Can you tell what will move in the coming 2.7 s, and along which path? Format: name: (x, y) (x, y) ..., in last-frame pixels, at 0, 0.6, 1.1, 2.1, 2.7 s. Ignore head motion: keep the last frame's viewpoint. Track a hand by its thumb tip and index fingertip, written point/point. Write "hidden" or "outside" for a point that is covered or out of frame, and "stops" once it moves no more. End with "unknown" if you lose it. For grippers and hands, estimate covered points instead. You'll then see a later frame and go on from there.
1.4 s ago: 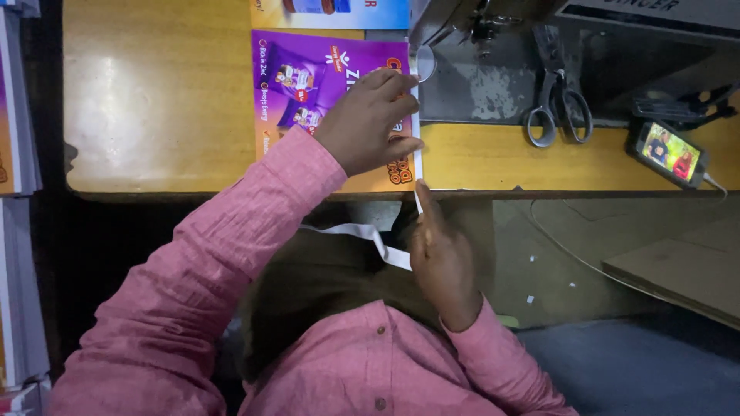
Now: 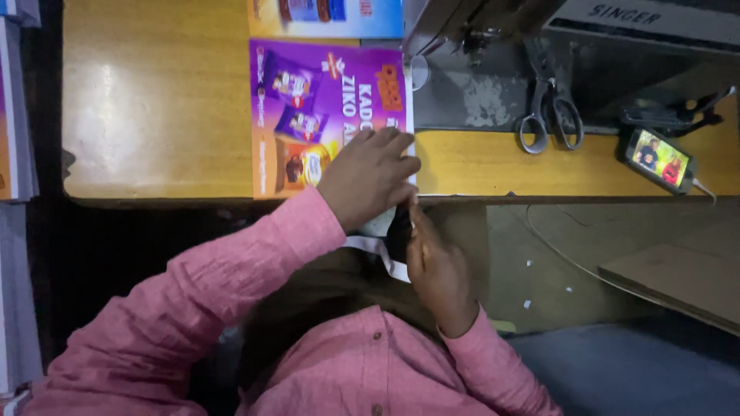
purple and orange Kadogo poster: (330, 119) (327, 76) (330, 53) stops
white ribbon: (414, 201) (413, 182) (412, 159) (419, 212) (419, 209)
blue and orange Zesta poster: (326, 16) outside outside outside outside
left hand: (418, 190)/(413, 165) (400, 164)/(404, 158) (400, 132)/(404, 131) (430, 162)/(416, 138) (393, 303)/(392, 281)
right hand: (417, 236)/(408, 205) (419, 186)/(411, 166) (417, 162)/(409, 143) (424, 236)/(422, 199) (423, 239)/(421, 203)

